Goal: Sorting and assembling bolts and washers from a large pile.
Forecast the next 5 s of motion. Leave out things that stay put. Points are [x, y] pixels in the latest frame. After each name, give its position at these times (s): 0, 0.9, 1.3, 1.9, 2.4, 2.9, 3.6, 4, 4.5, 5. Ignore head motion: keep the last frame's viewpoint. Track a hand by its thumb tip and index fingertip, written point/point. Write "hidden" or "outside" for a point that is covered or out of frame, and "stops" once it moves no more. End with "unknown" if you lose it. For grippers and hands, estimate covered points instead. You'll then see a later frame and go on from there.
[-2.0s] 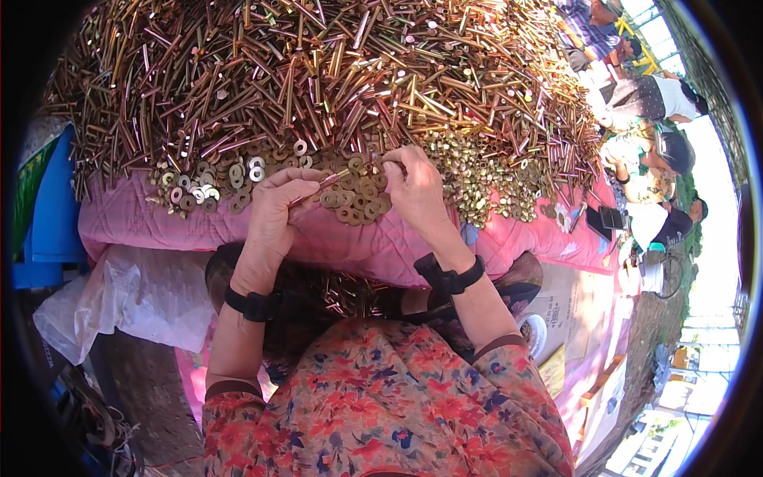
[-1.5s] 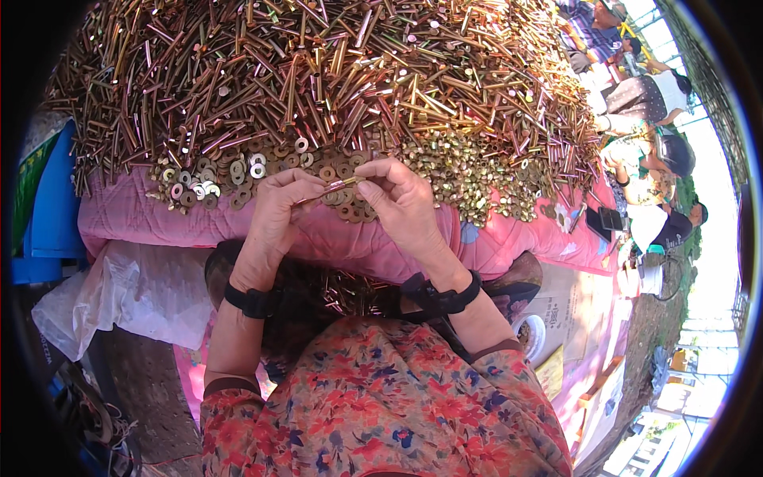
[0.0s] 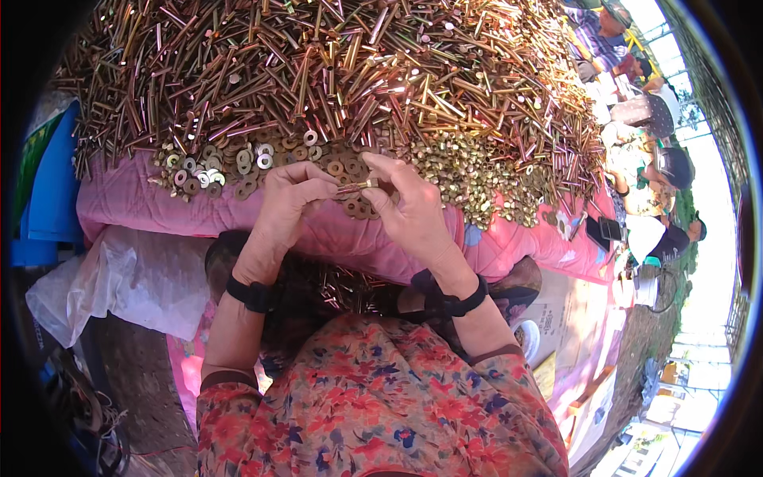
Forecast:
brass-colored bolt with sleeve: [343, 190] [343, 193] [357, 260] hidden hidden hidden hidden hidden hidden hidden
brass-colored bolt: hidden hidden hidden hidden hidden hidden [343, 173] [354, 186] [316, 164] [309, 156]
left hand: [331, 186]/[330, 184] [333, 190]/[332, 187] [346, 210]/[346, 205] [276, 143]/[271, 131] [296, 127]/[276, 110] [277, 125]/[264, 109] [332, 173]/[337, 174] [339, 182]/[338, 181] [308, 158]/[306, 161] [300, 154]/[298, 155]
right hand: [369, 185]/[374, 159] [374, 189]/[390, 136] [374, 194]/[379, 161] [346, 194]/[348, 174] [338, 200]/[341, 186] [343, 202]/[352, 187] [366, 171]/[362, 162] [355, 185]/[350, 173] [364, 143]/[374, 133] [401, 159]/[402, 150]

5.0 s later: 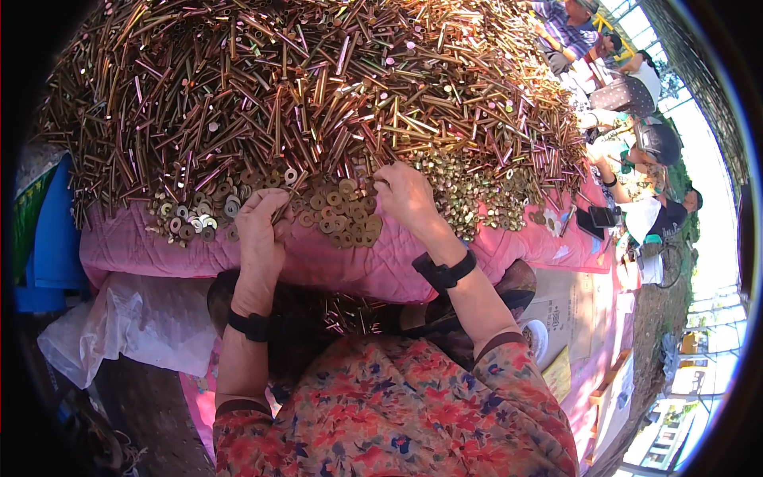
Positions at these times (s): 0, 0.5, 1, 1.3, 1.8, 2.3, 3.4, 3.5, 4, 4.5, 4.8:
brass-colored bolt: [290, 194] [287, 196] [278, 193] [260, 198] [295, 194] [314, 217] [303, 208] [302, 208] [308, 210] [317, 219] [323, 219]
copper-colored metal sleeve: hidden hidden hidden hidden [341, 175] [338, 212] [314, 201] [313, 202] [318, 204] [321, 217] [330, 217]
small brass nut: hidden hidden hidden hidden hidden hidden hidden hidden [359, 191] [350, 203] [350, 209]
left hand: [281, 194]/[280, 195] [277, 192]/[276, 193] [268, 192]/[267, 190] [254, 190]/[252, 193] [285, 198]/[283, 195] [308, 210]/[310, 209] [302, 205]/[303, 203] [301, 205]/[302, 203] [305, 207]/[305, 206] [314, 214]/[314, 216] [316, 219]/[315, 219]
right hand: [380, 184]/[379, 175] [385, 156]/[390, 152] [376, 176]/[386, 165] [309, 190]/[309, 180] [364, 182]/[363, 172] [364, 216]/[360, 203] [368, 202]/[365, 193] [365, 198]/[363, 191] [365, 197]/[369, 192] [355, 209]/[350, 200] [354, 213]/[352, 206]

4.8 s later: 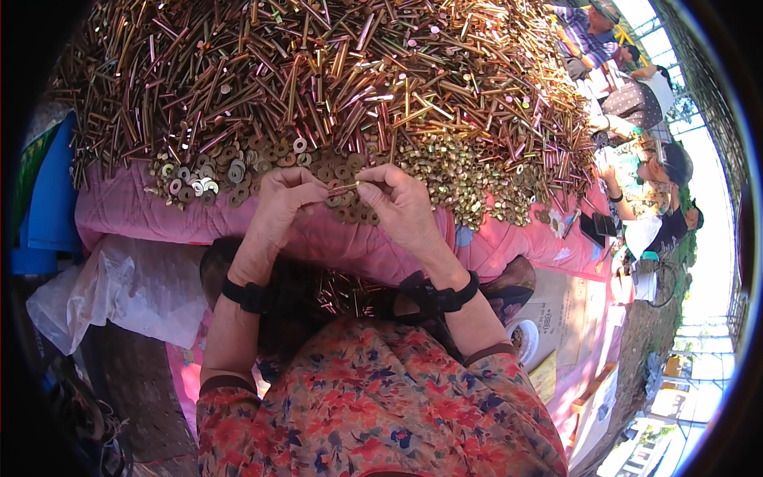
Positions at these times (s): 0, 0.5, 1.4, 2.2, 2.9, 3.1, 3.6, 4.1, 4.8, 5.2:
brass-colored bolt: [330, 191] [333, 197] [341, 207] [337, 203] [341, 215] [334, 205] hidden hidden hidden hidden
copper-colored metal sleeve: [337, 190] [340, 196] [348, 207] [346, 202] [349, 215] [343, 204] hidden hidden hidden hidden
small brass nut: [359, 184] hidden hidden [367, 199] [364, 214] [362, 202] hidden hidden hidden hidden
brass-colored bolt: hidden hidden hidden hidden hidden hidden hidden hidden [302, 159] [328, 168]
left hand: [323, 190]/[322, 190] [326, 195]/[327, 196] [331, 205]/[328, 206] [330, 198]/[327, 200] [334, 205]/[331, 207] [330, 199]/[324, 201] [354, 248]/[357, 243] [331, 175]/[337, 173] [303, 164]/[308, 167] [318, 171]/[322, 169]
right hand: [362, 188]/[361, 181] [358, 186]/[369, 192] [363, 207]/[366, 210] [368, 203]/[370, 168] [367, 205]/[378, 154] [363, 214]/[369, 164] [378, 173]/[392, 149] [377, 164]/[391, 142] [363, 143]/[359, 136] [373, 140]/[397, 113]

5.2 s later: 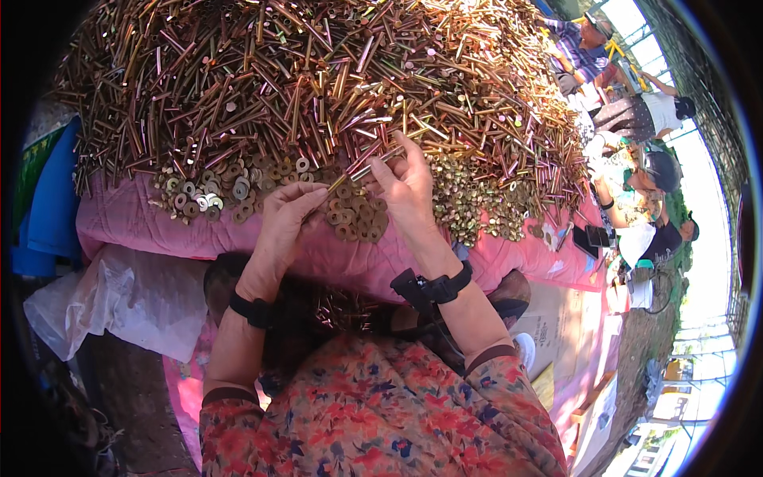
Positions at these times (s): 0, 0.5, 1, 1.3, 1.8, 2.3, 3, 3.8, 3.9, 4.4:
brass-colored bolt: [331, 187] [317, 183] [332, 190] [342, 199] [346, 198] [346, 201] [344, 201] [329, 206] [329, 206] [328, 219]
copper-colored metal sleeve: [376, 163] [399, 187] [402, 189] [377, 201] [391, 191] [389, 186] [340, 202] [318, 212] [318, 212] [318, 221]
flat metal washer: hidden hidden hidden [362, 190] [363, 191] [342, 205] hidden hidden hidden hidden
small brass nut: hidden hidden hidden hidden hidden hidden hidden [359, 191] [358, 192] [357, 211]
left hand: [321, 190]/[325, 188] [310, 184]/[313, 182] [323, 192]/[325, 191] [332, 200]/[332, 201] [333, 201]/[333, 202] [334, 202]/[332, 203] [331, 200]/[331, 204] [322, 203]/[318, 205] [322, 203]/[319, 205] [321, 212]/[318, 215]
right hand: [375, 161]/[396, 134] [390, 190]/[391, 183] [385, 195]/[400, 198] [362, 196]/[374, 195] [366, 191]/[373, 192] [399, 169]/[396, 167] [377, 184]/[378, 180] [363, 197]/[363, 188] [361, 199]/[361, 189] [364, 211]/[360, 201]

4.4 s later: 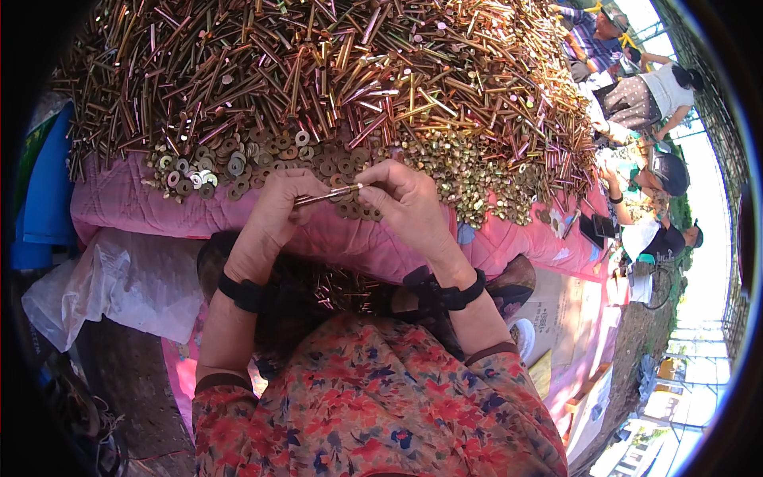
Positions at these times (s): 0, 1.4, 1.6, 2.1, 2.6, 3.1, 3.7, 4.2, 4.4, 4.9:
brass-colored bolt: hidden hidden hidden hidden hidden [285, 158] [273, 146] [266, 145] [277, 147] [317, 170]
copper-colored metal sleeve: hidden hidden hidden hidden hidden hidden hidden [296, 129] [360, 143] hidden
left hand: [320, 188]/[317, 191] [329, 190]/[325, 191] [329, 188]/[325, 191] [326, 160]/[327, 163] [296, 120]/[282, 115] [295, 160]/[284, 161] [287, 152]/[295, 166] [259, 145]/[267, 150] [266, 153]/[269, 153] [307, 174]/[309, 171]
right hand: [365, 188]/[362, 177] [367, 192]/[378, 143] [366, 193]/[382, 141] [361, 185]/[368, 162] [320, 146]/[326, 121] [345, 164]/[353, 156] [305, 170]/[314, 162] [311, 148]/[315, 138] [382, 147]/[379, 147] [339, 204]/[347, 192]

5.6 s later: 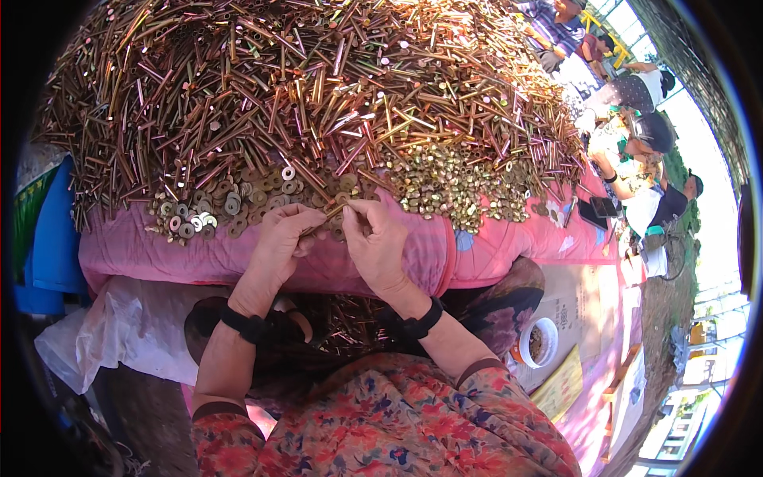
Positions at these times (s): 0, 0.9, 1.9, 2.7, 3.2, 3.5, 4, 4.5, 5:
brass-colored bolt: [330, 213] [325, 201] [313, 227] [334, 208] [329, 216] [325, 224] [336, 226] [334, 226] [341, 230]
copper-colored metal sleeve: hidden [363, 194] [359, 220] [341, 205] [324, 218] [318, 226] [343, 225] [342, 225] [347, 230]
left hand: [320, 215]/[318, 219] [310, 203]/[310, 200] [308, 196]/[317, 203] [328, 208]/[326, 210] [325, 211]/[318, 214] [324, 217]/[317, 219] [328, 230]/[324, 229] stops
right hand: [348, 212]/[351, 205] [384, 203]/[380, 190] [379, 229]/[374, 217] [394, 196]/[393, 189] [368, 204]/[363, 195] [358, 214]/[353, 205] [358, 211]/[359, 230] [359, 217]/[363, 223] [356, 224]/[365, 229]

